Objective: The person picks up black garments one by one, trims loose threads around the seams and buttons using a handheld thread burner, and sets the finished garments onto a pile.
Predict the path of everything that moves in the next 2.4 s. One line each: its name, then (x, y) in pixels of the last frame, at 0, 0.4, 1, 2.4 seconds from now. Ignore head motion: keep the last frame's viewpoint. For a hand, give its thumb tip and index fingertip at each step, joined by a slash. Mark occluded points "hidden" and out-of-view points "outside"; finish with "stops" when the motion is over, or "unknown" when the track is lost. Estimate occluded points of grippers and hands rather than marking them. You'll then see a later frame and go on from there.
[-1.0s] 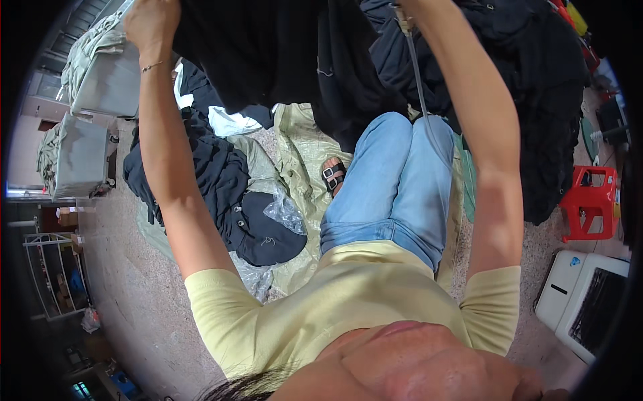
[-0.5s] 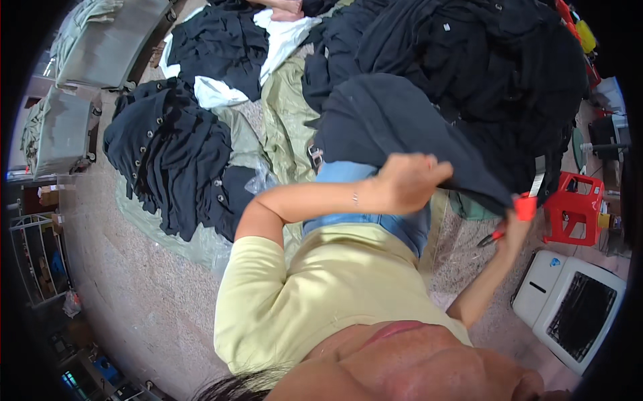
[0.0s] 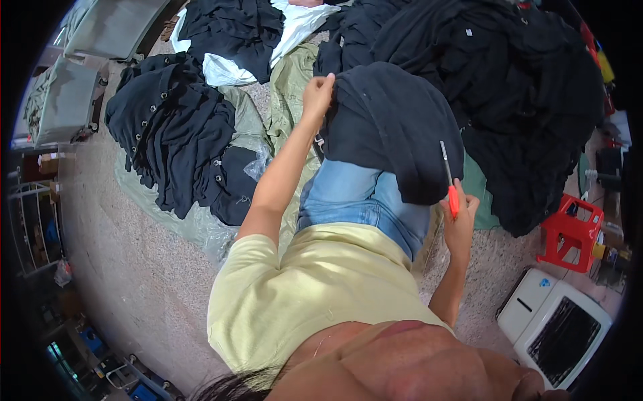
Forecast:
black garment: (392, 125) (383, 113) (379, 112) (397, 120)
red-handled thread burner: (451, 187) (426, 134) (378, 94) (407, 157)
left hand: (334, 77)/(334, 88) (335, 65)/(331, 60) (326, 64)/(324, 53) (367, 121)/(349, 105)
right hand: (446, 201)/(460, 185) (424, 149)/(435, 141) (380, 111)/(400, 113) (412, 174)/(430, 178)

